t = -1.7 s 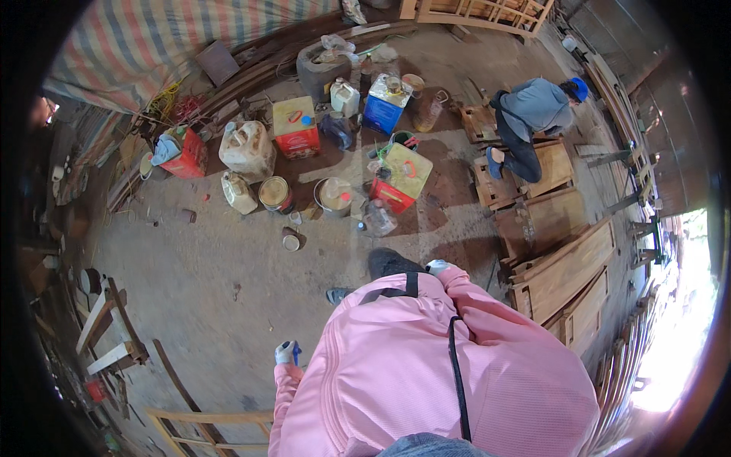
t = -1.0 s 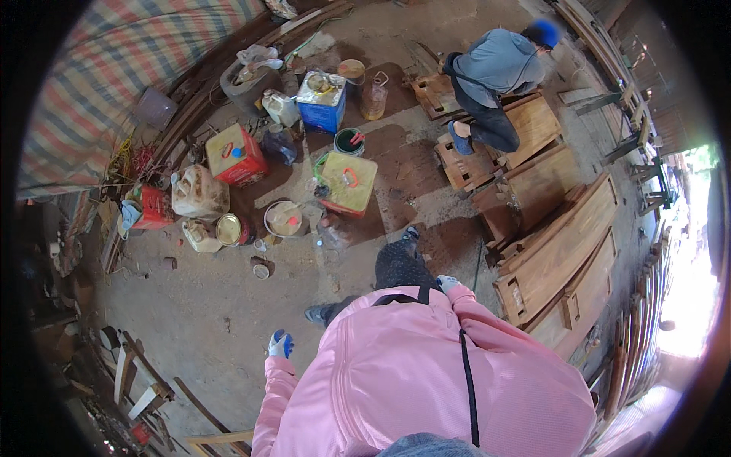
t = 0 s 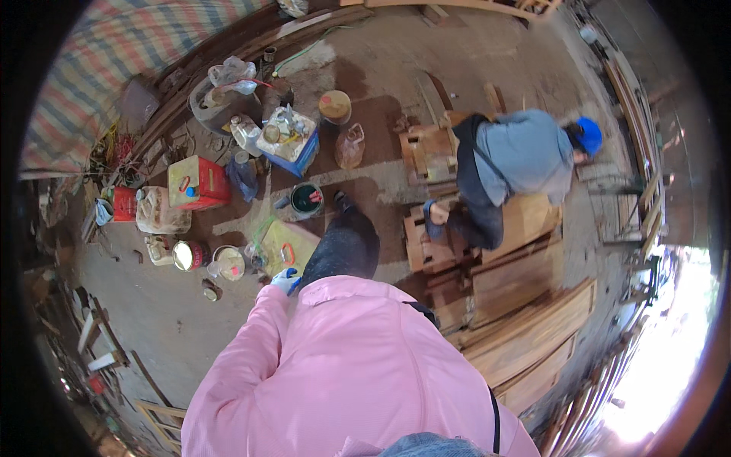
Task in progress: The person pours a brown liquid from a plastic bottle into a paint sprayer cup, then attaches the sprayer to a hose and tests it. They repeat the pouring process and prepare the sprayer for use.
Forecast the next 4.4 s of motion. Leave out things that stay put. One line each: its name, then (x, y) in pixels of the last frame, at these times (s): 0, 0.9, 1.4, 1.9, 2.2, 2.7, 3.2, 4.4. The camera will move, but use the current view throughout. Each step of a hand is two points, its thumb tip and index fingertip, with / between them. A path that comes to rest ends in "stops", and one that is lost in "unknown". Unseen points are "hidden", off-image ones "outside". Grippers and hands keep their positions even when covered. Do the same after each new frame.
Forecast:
round white cup lid: (241, 158) (241, 158) (241, 158) (241, 158) (241, 158) (241, 158) (246, 163) (243, 128)
left hand: (300, 277)/(295, 272) (304, 198)/(305, 202) (363, 119)/(366, 126) (380, 153)/(375, 163) (381, 148)/(380, 167) (368, 66)/(374, 89) (361, 47)/(379, 64) (373, 61)/(382, 79)
right hand: (425, 340)/(426, 340) (415, 87)/(421, 86) (386, 30)/(394, 35) (354, 39)/(351, 41) (322, 40)/(315, 42) (254, 119)/(239, 126) (251, 169)/(229, 171) (251, 121)/(232, 138)

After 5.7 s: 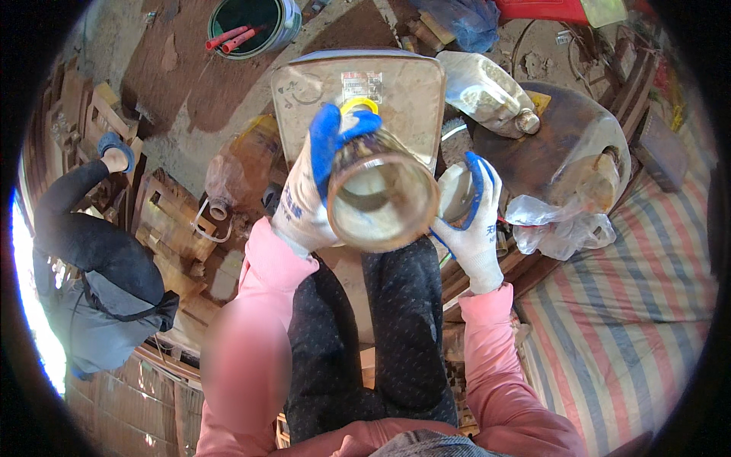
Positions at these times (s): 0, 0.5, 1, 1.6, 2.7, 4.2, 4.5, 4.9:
paint spray gun with stained cup: (379, 185) (360, 218) (329, 229) (342, 244) (351, 261) (398, 262) (409, 236) (416, 246)
round white cup lid: (453, 192) (444, 146) (429, 139) (408, 131) stops
left hand: (392, 204)/(337, 103) (287, 255)/(241, 221) (262, 279)/(222, 251) (327, 244)/(289, 182) (301, 319)/(258, 275) (354, 293)/(317, 241) (418, 328)/(428, 309) (327, 323)/(309, 302)
right hand: (434, 214)/(472, 156) (415, 176)/(460, 127) (380, 228)/(381, 152) (339, 259)/(334, 212) (339, 278)/(334, 238) (342, 279)/(340, 238) (362, 290)/(360, 258) (374, 286)/(371, 281)

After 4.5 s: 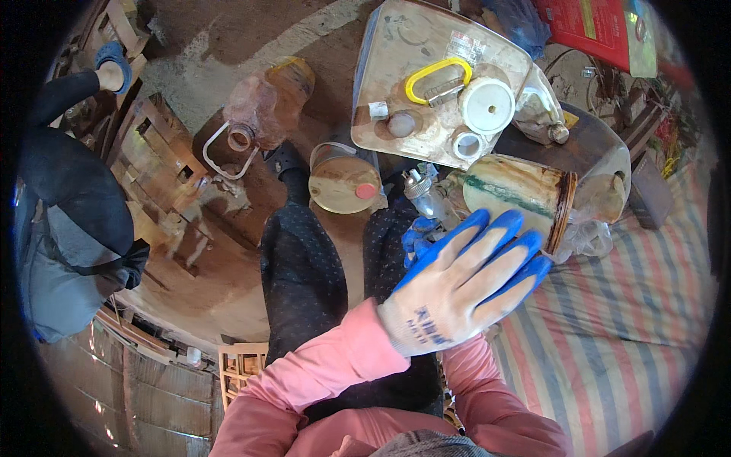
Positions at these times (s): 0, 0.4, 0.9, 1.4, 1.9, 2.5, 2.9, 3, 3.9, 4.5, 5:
paint spray gun with stained cup: (493, 200) (492, 211) (489, 283) (459, 320) (446, 338) (217, 379) (176, 403) (178, 407) (138, 396) (111, 374) (99, 355)
left hand: (496, 294)/(533, 267) (370, 291)/(369, 261) (310, 311)/(304, 286) (292, 321)/(292, 302) (327, 392)/(319, 379) (244, 416)/(222, 395) (188, 410)/(177, 395) (188, 413)/(178, 399) (141, 400)/(146, 400) (111, 375)/(109, 371) (99, 357)/(99, 354)
right hand: (415, 256)/(412, 220) (422, 253)/(416, 249) (437, 290)/(434, 286) (423, 316)/(419, 311) (400, 352)/(406, 341) (243, 399)/(233, 388) (186, 414)/(182, 408) (184, 415)/(181, 409) (132, 390)/(129, 386) (105, 371)/(103, 368) (63, 300)/(59, 295)

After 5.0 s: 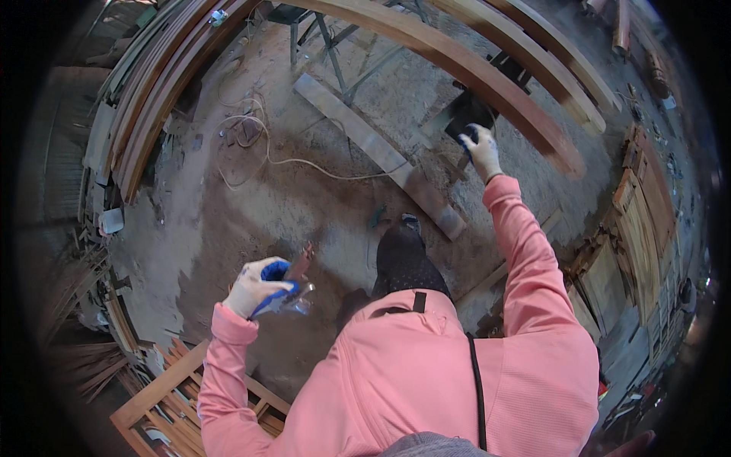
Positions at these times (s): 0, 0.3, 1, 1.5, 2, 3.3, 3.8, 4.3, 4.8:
paint spray gun with stained cup: (295, 280) (289, 273) (239, 368) (258, 421) (273, 417) (281, 390) (277, 392) (280, 393) (252, 370)
tan air hose with black coupler: (320, 168) (319, 168) (321, 221) (314, 222) (339, 214) (365, 225) (363, 242) (367, 254) (353, 239)
left hand: (292, 288)/(290, 274) (291, 269)/(294, 249) (287, 353)/(273, 336) (300, 408)/(287, 395) (308, 400)/(301, 386) (328, 379)/(316, 368) (324, 382)/(312, 366) (320, 377)/(318, 371) (300, 357)/(299, 350)
right hand: (460, 137)/(469, 126) (464, 113)/(470, 108) (309, 295)/(286, 274) (304, 376)/(277, 370) (325, 362)/(307, 356) (331, 357)/(304, 351) (326, 363)/(306, 357) (324, 365)/(330, 349) (285, 338)/(312, 341)

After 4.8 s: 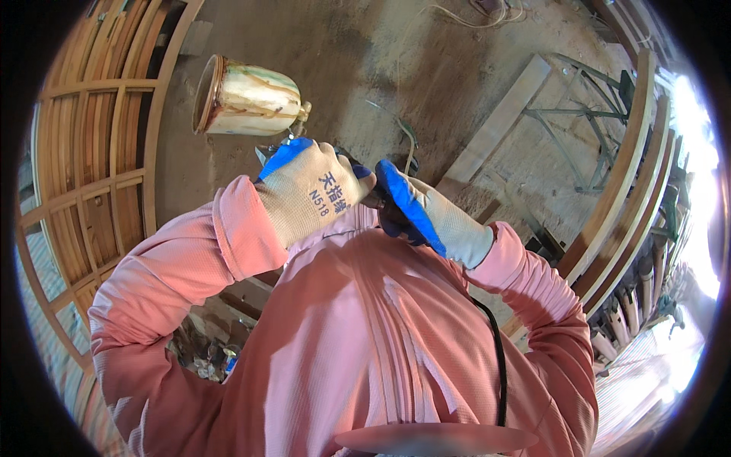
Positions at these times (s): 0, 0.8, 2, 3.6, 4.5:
paint spray gun with stained cup: (263, 105) (252, 170) (268, 91) (237, 109) (357, 35)
tan air hose with black coupler: (411, 143) (425, 164) (435, 143) (527, 85) (485, 189)
left hand: (337, 187)/(344, 178) (327, 235)/(338, 215) (340, 178)/(341, 171) (365, 116)/(355, 81) (430, 118)/(419, 113)
right hand: (385, 175)/(369, 197) (392, 258)/(383, 217) (407, 181)/(377, 217) (629, 147)/(582, 84) (450, 66)/(414, 82)

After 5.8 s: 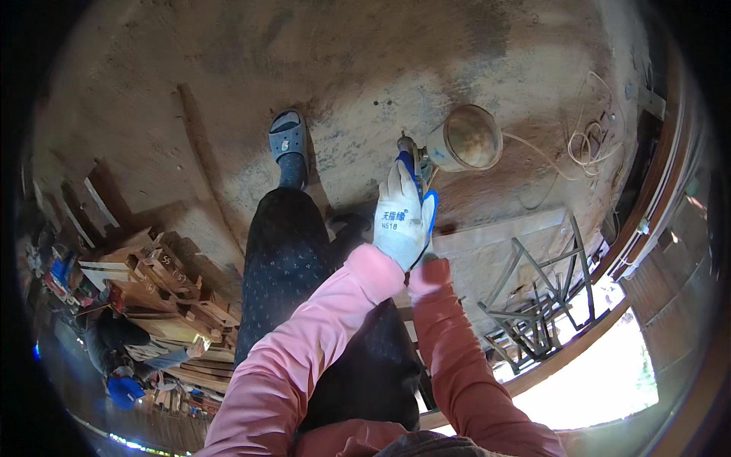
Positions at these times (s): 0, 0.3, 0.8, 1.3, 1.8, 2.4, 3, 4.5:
paint spray gun with stained cup: (448, 146) (448, 138) (446, 131) (430, 72) (423, 62) outside hidden hidden
tan air hose with black coupler: (537, 151) (526, 129) (525, 133) (498, 123) (491, 121) (383, 248) hidden hidden
left hand: (430, 198)/(399, 163) (427, 184)/(399, 148) (425, 176)/(399, 139) (410, 183)/(398, 142) (394, 175)/(384, 135) (246, 196)/(236, 174) (163, 279)/(177, 271) unknown
right hand: (424, 196)/(408, 186) (404, 182)/(393, 178) (398, 170)/(391, 170) (392, 102)/(394, 106) (391, 87)/(391, 89) (416, 30)/(420, 7) unknown

